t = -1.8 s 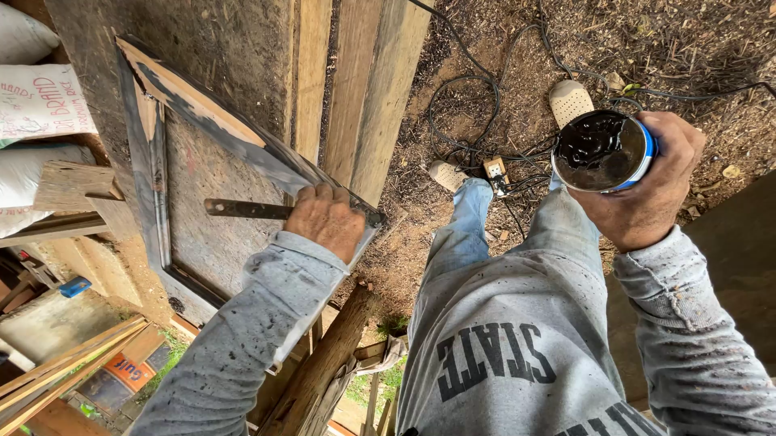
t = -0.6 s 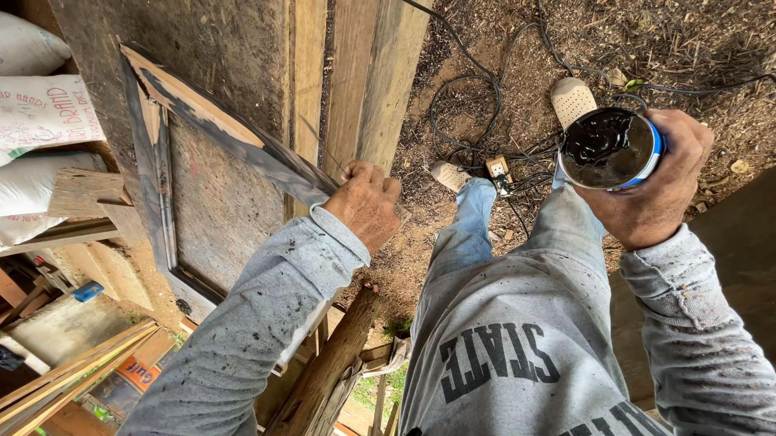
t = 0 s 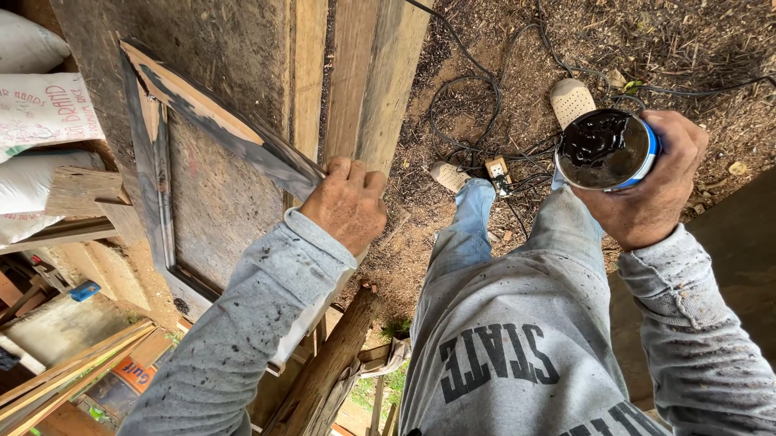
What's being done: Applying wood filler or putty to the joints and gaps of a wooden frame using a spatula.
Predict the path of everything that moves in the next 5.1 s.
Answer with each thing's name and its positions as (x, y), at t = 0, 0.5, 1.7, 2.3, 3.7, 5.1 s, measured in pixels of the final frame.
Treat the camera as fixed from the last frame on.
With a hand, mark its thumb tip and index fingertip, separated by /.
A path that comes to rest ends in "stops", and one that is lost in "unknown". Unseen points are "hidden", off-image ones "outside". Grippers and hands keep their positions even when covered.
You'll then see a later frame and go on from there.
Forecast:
blue can of dark wood filler: (607, 150) (637, 152) (567, 294) (473, 352) (277, 394) (279, 330)
long flat metal spatula blade: (330, 177) hidden (431, 351) (444, 421) outside outside
left hand: (364, 213)/(359, 202) (378, 271)/(377, 254) (437, 346)/(422, 337) (444, 424)/(436, 407) outside outside/(217, 433)
right hand: (570, 169)/(653, 122) (591, 177)/(699, 114) (562, 310)/(570, 268) (491, 364)/(456, 345) (297, 403)/(272, 385) (291, 342)/(266, 319)

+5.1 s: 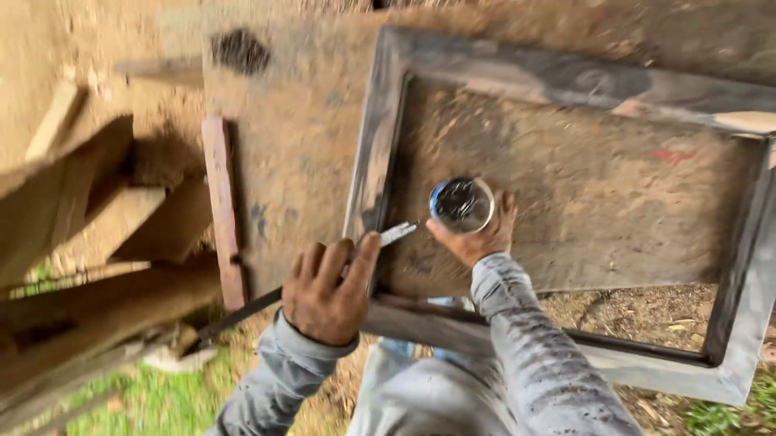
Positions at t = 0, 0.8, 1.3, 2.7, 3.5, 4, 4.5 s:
blue can of dark wood filler: (461, 205) (453, 209) (448, 209) (499, 188) (510, 184) stops
long flat metal spatula blade: (303, 287) (344, 263) (350, 266) (363, 192) (424, 179) (421, 178) (417, 179)
left hand: (361, 264)/(369, 230) (388, 253)/(398, 217) (397, 250)/(403, 220) (394, 219)/(401, 211) (411, 225)/(408, 225) (402, 226)/(402, 227) (399, 235)/(406, 225)
right hand: (432, 226)/(477, 182) (429, 230)/(467, 180) (429, 233)/(465, 178) (465, 201)/(520, 174) (476, 202)/(532, 169) (480, 201)/(548, 171) (478, 202)/(546, 170)

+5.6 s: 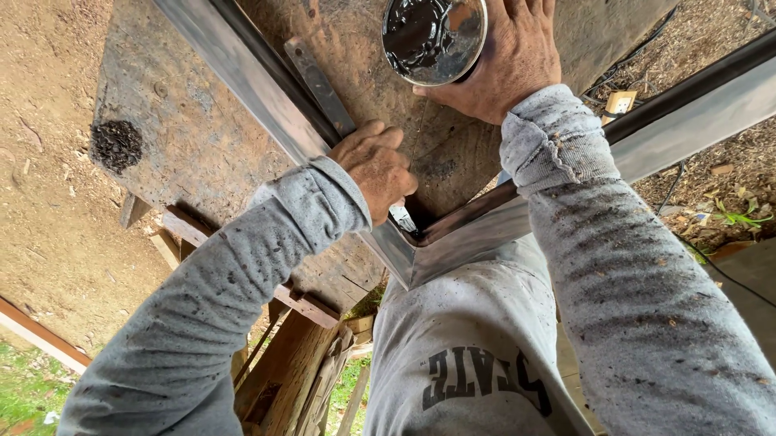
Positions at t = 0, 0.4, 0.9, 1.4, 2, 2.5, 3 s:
long flat metal spatula blade: (353, 137) (353, 135) (352, 129) (363, 127) (313, 142) (301, 188) (315, 185)
left hand: (388, 197)/(390, 192) (383, 199)/(384, 196) (391, 194)/(389, 191) (395, 190)/(393, 190) (388, 189)/(370, 195) (375, 221)/(390, 203) (377, 223)/(380, 209)
right hand: (433, 92)/outside (430, 94)/outside (431, 92)/(468, 9) (429, 88)/(466, 16) (430, 89)/outside stops

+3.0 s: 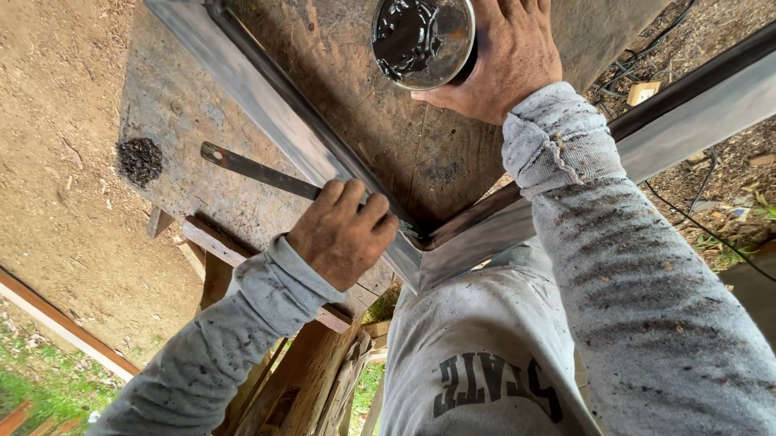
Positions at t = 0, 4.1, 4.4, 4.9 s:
blue can of dark wood filler: (423, 39) (430, 40) (435, 42) (455, 60)
long flat metal spatula blade: (314, 193) (357, 274) (328, 284) (346, 371)
left hand: (377, 228)/(379, 214) (412, 247)/(398, 230) (370, 261)/(365, 239) (373, 338)/(365, 312)
right hand: (429, 94)/outside (438, 98)/outside (433, 97)/outside (449, 110)/outside

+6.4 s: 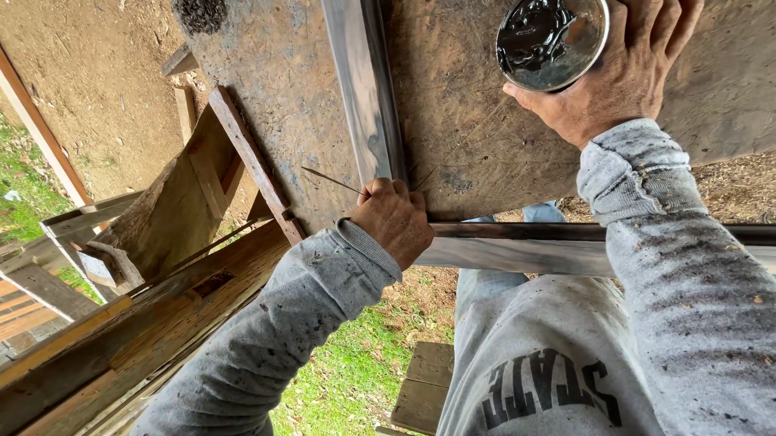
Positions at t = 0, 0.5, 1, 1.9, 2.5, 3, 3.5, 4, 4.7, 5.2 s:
long flat metal spatula blade: (360, 193) (345, 210) (315, 210) (344, 159) (338, 160) (369, 169) (367, 154) (384, 161) (362, 161) (398, 157)
left hand: (402, 237)/(392, 231) (392, 243)/(383, 238) (379, 231)/(372, 228) (390, 213)/(380, 212) (381, 213)/(375, 211) (390, 221)/(384, 212) (391, 211)/(388, 210) (394, 213)/(388, 210) (386, 216)/(381, 216) (395, 209)/(390, 206)

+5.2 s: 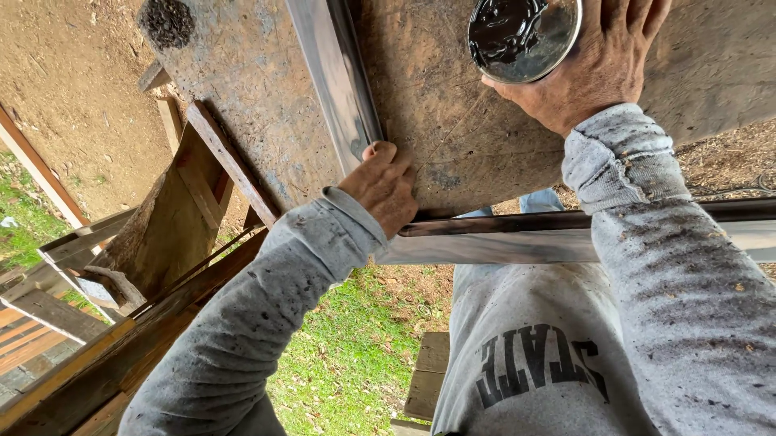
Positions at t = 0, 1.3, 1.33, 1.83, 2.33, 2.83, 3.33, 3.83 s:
long flat metal spatula blade: (376, 157) (324, 153) (324, 153) (334, 149) (353, 136) (342, 158) (346, 161) (348, 162)
left hand: (379, 210)/(373, 207) (364, 206)/(386, 203) (364, 205)/(387, 203) (377, 202)/(386, 207) (385, 197)/(382, 200) (382, 206)/(377, 200) (379, 209)/(377, 203) (379, 216)/(373, 213)

